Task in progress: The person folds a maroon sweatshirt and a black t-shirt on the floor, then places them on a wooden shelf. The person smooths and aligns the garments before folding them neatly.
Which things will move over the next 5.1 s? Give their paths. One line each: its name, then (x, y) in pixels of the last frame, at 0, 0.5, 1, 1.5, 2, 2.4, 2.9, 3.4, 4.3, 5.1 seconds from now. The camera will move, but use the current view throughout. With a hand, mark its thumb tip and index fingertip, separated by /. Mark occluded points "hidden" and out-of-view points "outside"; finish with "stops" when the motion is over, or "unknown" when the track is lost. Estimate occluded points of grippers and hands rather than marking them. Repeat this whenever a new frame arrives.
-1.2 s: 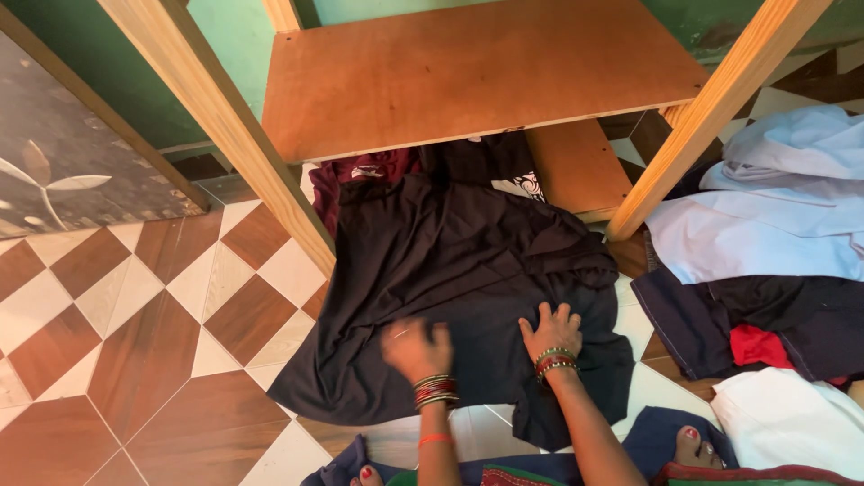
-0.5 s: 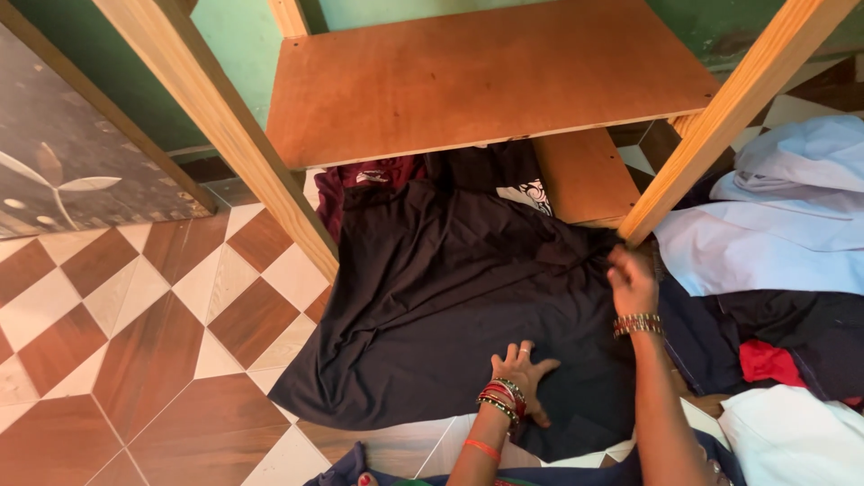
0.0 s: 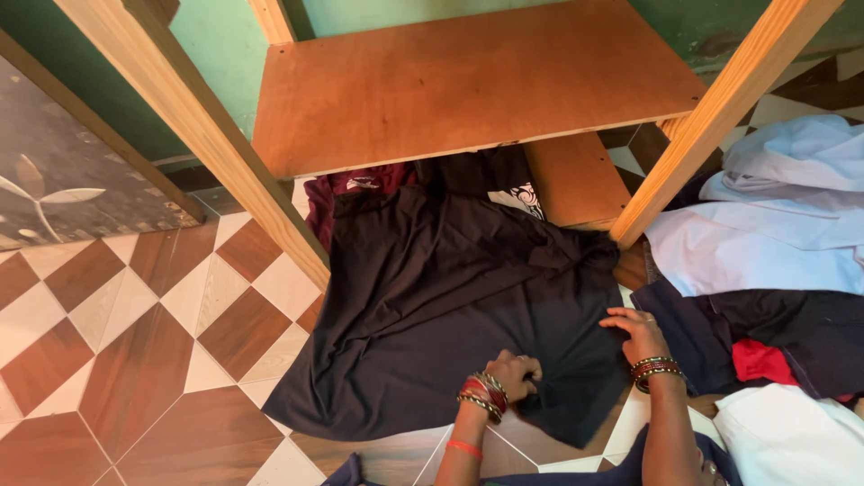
black t-shirt: (456, 308) (447, 306) (445, 301) (448, 298) (455, 292) (462, 289) (463, 290) (464, 290) (468, 277) (471, 277)
left hand: (534, 389)/(535, 379) (521, 384)/(519, 379) (451, 323)/(467, 343) (507, 365)/(491, 336) (486, 361)/(492, 349) (493, 342)/(494, 335) (436, 355)/(436, 344) (336, 388)/(332, 389) (336, 342)/(324, 344) (362, 339)/(350, 335)
right hand: (631, 344)/(602, 325) (619, 357)/(614, 358) (606, 329)/(619, 344) (550, 312)/(559, 296) (526, 312)/(536, 286) (513, 343)/(502, 332) (510, 334)/(513, 324) (516, 371)/(518, 364) (477, 332)/(478, 327) (492, 326)/(498, 326)

